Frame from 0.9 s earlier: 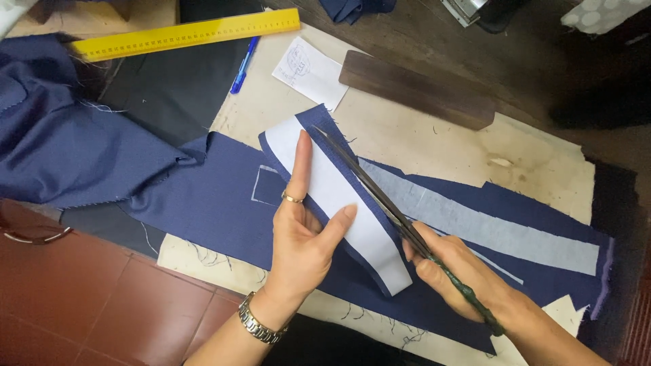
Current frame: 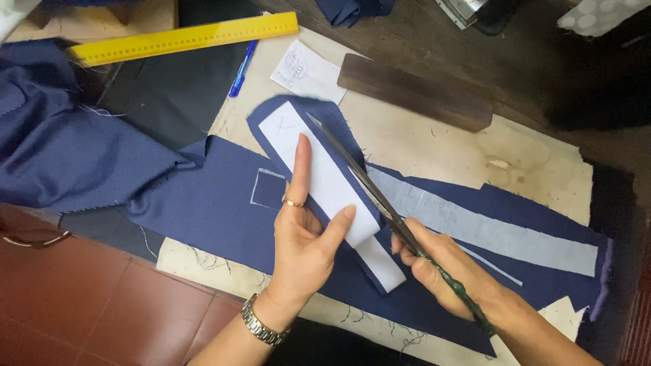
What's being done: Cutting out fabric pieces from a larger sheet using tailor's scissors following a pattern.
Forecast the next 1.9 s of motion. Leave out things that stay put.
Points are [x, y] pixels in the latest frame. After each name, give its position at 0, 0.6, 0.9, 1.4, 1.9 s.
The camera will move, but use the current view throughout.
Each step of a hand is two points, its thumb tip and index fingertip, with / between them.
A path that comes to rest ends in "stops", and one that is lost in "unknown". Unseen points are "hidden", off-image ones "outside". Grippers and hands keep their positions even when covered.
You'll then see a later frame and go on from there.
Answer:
navy fabric strip with white interfacing: [331, 191] [329, 194] [318, 183] [330, 189] [325, 192]
left hand: [353, 206]/[303, 142] [336, 191]/[299, 137] [319, 160]/[289, 108] [341, 190]/[300, 136] [325, 189]/[286, 138]
right hand: [419, 261]/[396, 259] [409, 257]/[405, 267] [416, 260]/[392, 259] [411, 258]/[391, 257] [403, 250]/[402, 263]

